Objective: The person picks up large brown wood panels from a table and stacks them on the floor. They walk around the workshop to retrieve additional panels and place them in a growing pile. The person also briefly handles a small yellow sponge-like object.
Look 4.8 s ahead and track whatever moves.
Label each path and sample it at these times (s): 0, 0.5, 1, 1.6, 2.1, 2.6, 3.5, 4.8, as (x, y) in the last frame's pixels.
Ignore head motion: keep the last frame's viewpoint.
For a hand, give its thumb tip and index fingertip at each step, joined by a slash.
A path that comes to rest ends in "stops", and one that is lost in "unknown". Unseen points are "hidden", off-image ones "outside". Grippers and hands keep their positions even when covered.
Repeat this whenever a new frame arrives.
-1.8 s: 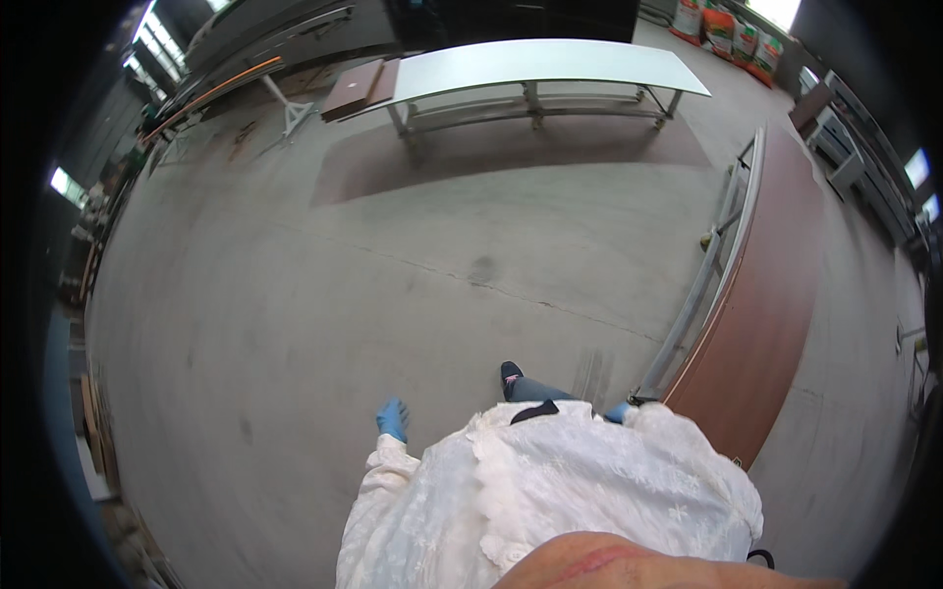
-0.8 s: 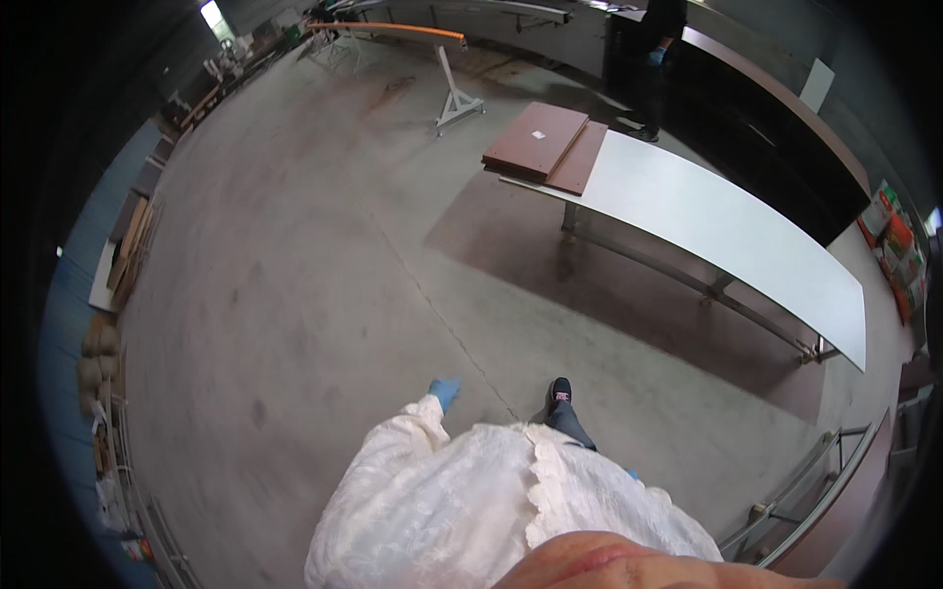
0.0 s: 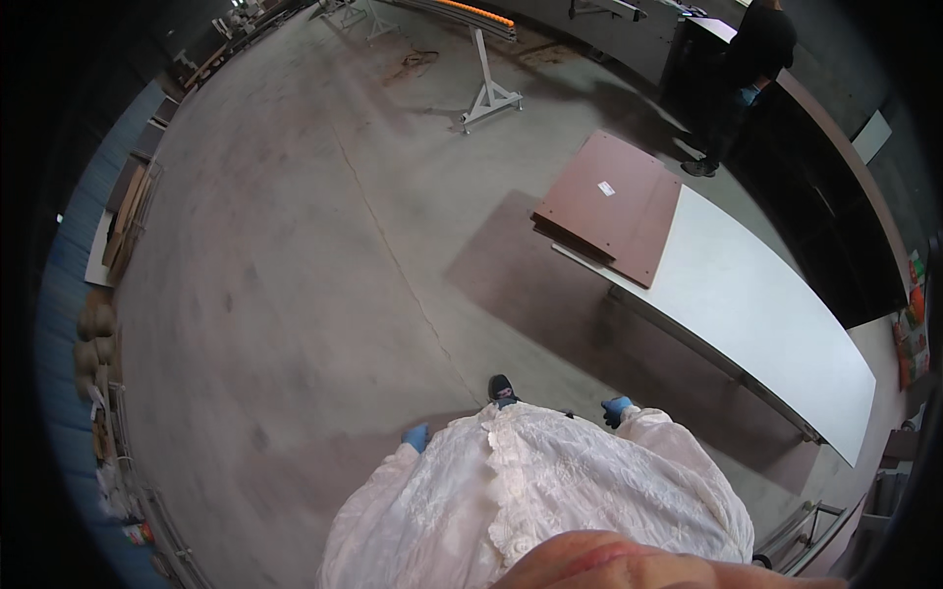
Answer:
left hand: (426, 423)/(432, 429) (408, 262)/(411, 268) (383, 232)/(384, 240) (435, 112)/(434, 121) (454, 134)/(455, 135) (503, 127)/(498, 124) (571, 252)/(563, 252) (727, 437)/(726, 433)
right hand: (599, 402)/(601, 411) (563, 298)/(568, 308) (524, 183)/(525, 192) (524, 175)/(529, 186) (531, 168)/(531, 181) (446, 250)/(439, 252) (499, 441)/(496, 442) (711, 562)/(703, 560)

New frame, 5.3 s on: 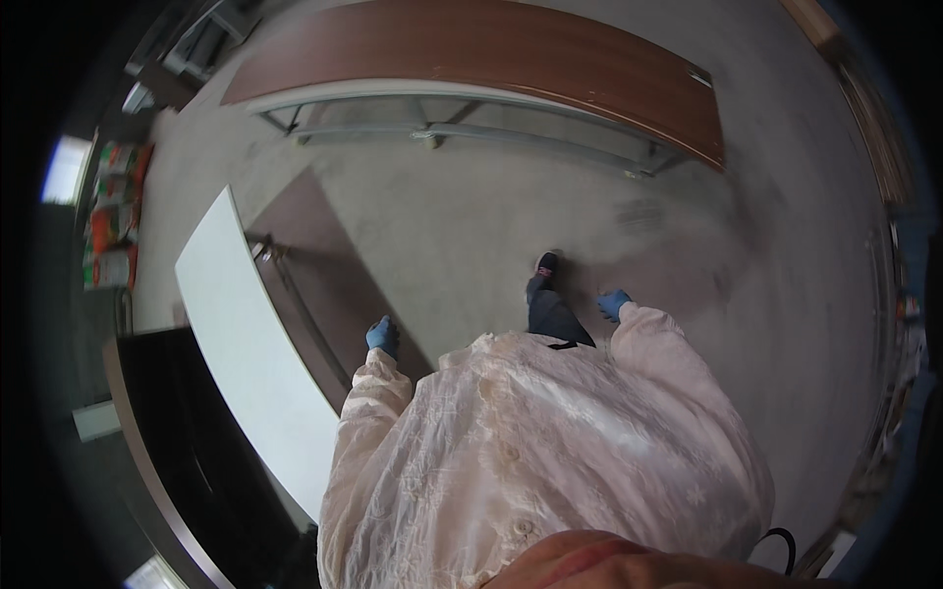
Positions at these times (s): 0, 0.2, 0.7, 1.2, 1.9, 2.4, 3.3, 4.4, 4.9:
wheeled cart stacked with brown panels: (479, 52) (479, 52) (479, 52) (551, 77) (545, 80) (535, 71) (557, 57) (474, 26) (474, 26)
left hand: (392, 320)/(391, 322) (445, 273)/(446, 276) (540, 150)/(537, 158) (554, 103)/(542, 130) (539, 107)/(538, 125) (528, 89)/(525, 111) (634, 115)/(606, 116) (726, 309)/(720, 324) (727, 330)/(720, 336)
right hand: (592, 298)/(595, 305) (627, 270)/(627, 279) (691, 208)/(691, 215) (717, 150)/(719, 159) (706, 141)/(701, 154) (695, 140)/(688, 152) (689, 144)/(674, 152) (698, 165)/(693, 169) (700, 193)/(693, 193)

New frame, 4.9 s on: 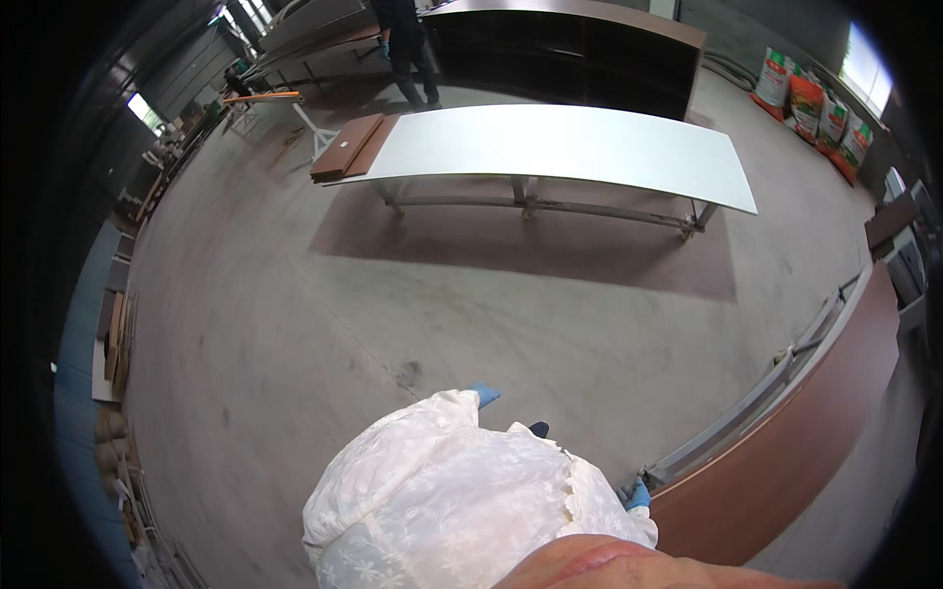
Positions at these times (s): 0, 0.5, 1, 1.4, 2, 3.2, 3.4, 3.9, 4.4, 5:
left hand: (502, 395)/(494, 394) (554, 357)/(548, 354) (638, 297)/(624, 302) (695, 224)/(681, 230) (748, 219)/(740, 227) (717, 67)/(712, 72) (712, 65)/(706, 72) (697, 70)/(697, 75) (717, 108)/(717, 114) (719, 133)/(719, 139)
right hand: (641, 476)/(635, 480) (681, 444)/(674, 447) (754, 339)/(751, 345) (780, 309)/(777, 314) (820, 243)/(821, 247) (788, 154)/(789, 158) (770, 126)/(770, 130) (755, 120)/(755, 125) (739, 102)/(739, 107) (721, 89)/(717, 94)

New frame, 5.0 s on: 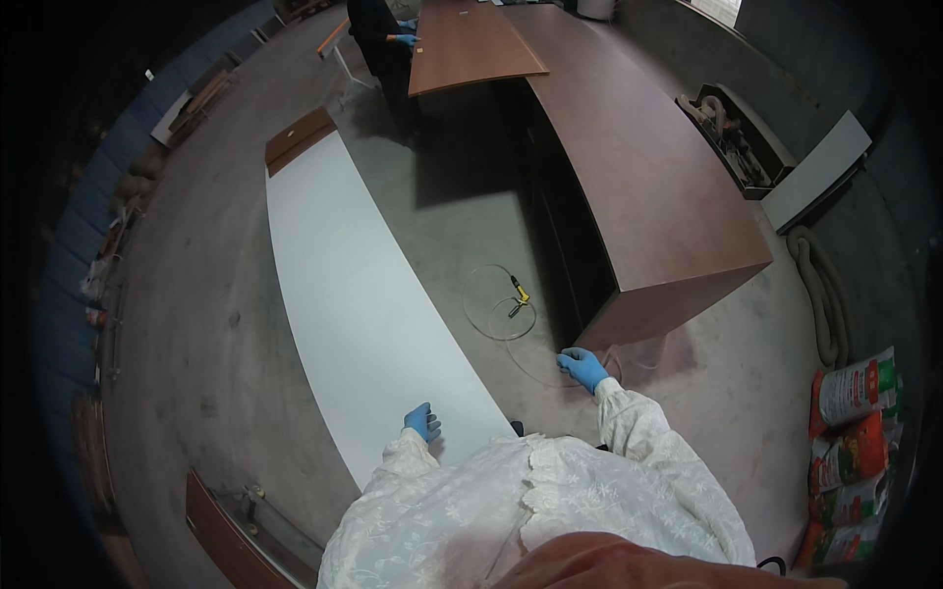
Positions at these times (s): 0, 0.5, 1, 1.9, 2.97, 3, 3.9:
large brown wood panel with yellow tape: (469, 43) (469, 43) (469, 43) (469, 43) (618, 256) (623, 265) (656, 321)
left hand: (427, 403)/(432, 409) (426, 416)/(429, 422) (424, 429)/(430, 435) (420, 446)/(417, 455) (524, 324)/(536, 333) (532, 326)/(544, 334) (590, 366)/(600, 365)
right hand: (559, 357)/(559, 356) (546, 331)/(543, 333) (517, 275)/(515, 280) (502, 232)/(507, 241) (672, 438)/(663, 428) (677, 447)/(668, 437) (720, 517)/(710, 509)

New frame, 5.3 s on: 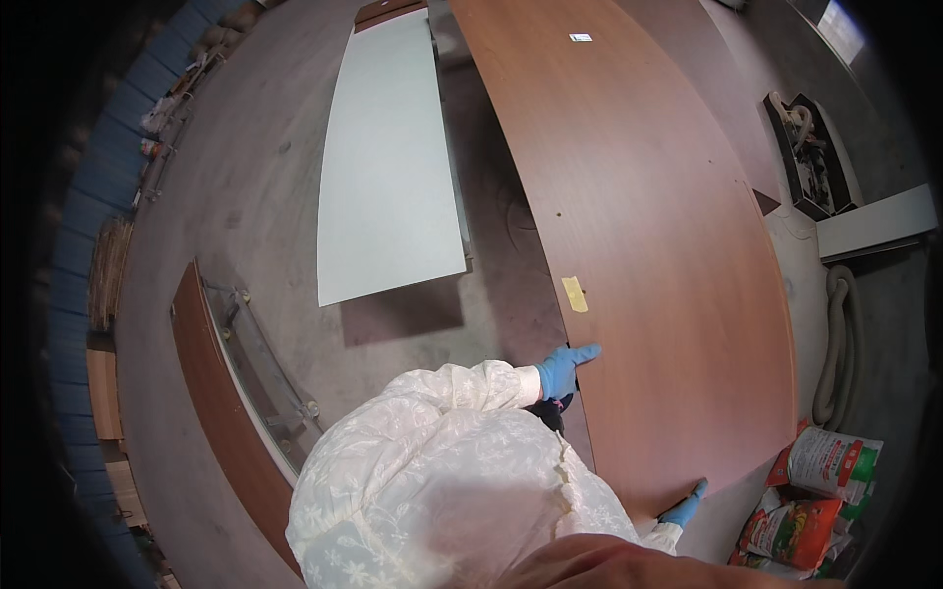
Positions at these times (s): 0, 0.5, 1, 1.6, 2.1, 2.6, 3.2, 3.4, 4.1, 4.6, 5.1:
large brown wood panel with yellow tape: (648, 221) (647, 240) (664, 277) (689, 273) (681, 252) (649, 295) (652, 386) (651, 439) (646, 563) outside outside
left hand: (597, 349)/(608, 347) (622, 360)/(624, 352) (634, 388)/(634, 379) (630, 388)/(630, 380) (658, 364)/(646, 365) (625, 372)/(629, 374) (601, 452)/(592, 443) (594, 484)/(590, 473) (571, 577)/(569, 566) outside outside
right hand: (705, 480)/(687, 470) (716, 470)/(697, 461) (721, 451)/(704, 441) (726, 463)/(710, 450) (731, 443)/(708, 444) (712, 443)/(692, 451) (688, 498)/(665, 501) (677, 525)/(651, 523) outside/(620, 587) outside outside

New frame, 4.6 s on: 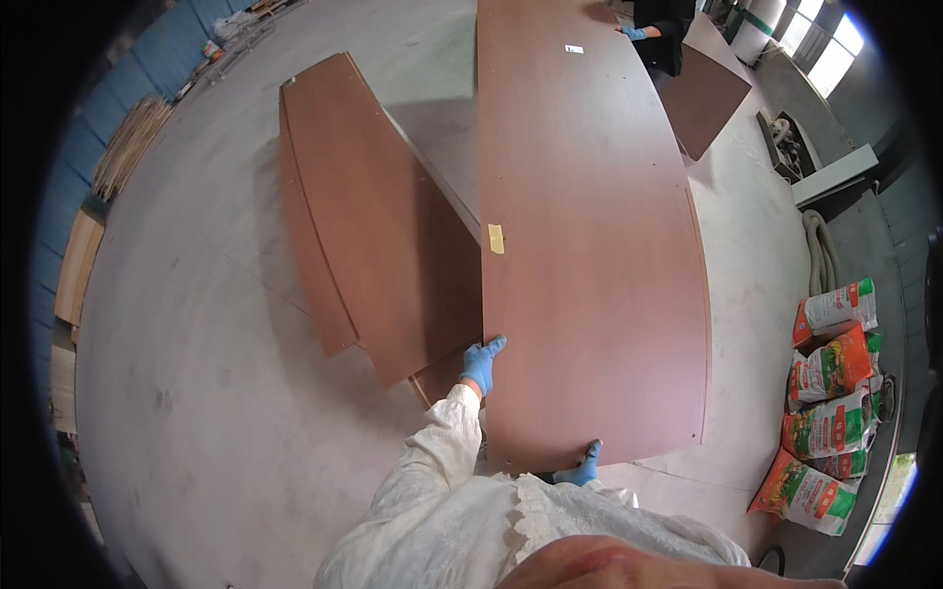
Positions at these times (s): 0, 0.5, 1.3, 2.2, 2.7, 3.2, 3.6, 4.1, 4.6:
large brown wood panel with yellow tape: (586, 199) (564, 244) (442, 261) (404, 262) (400, 281) (386, 266) stops
left hand: (502, 337)/(500, 340) (478, 382)/(479, 385) (391, 390)/(397, 387) (367, 354)/(371, 355) (371, 358)/(375, 361) (370, 353)/(369, 362) (370, 352)/(370, 361) (368, 353)/(367, 361) (324, 331)/(325, 336)
right hand: (600, 441)/(563, 444) (582, 481)/(558, 467) (503, 466)/(492, 463) (478, 401)/(462, 402) (455, 416)/(460, 424) (351, 287)/(356, 288) (337, 283)/(345, 287) stops

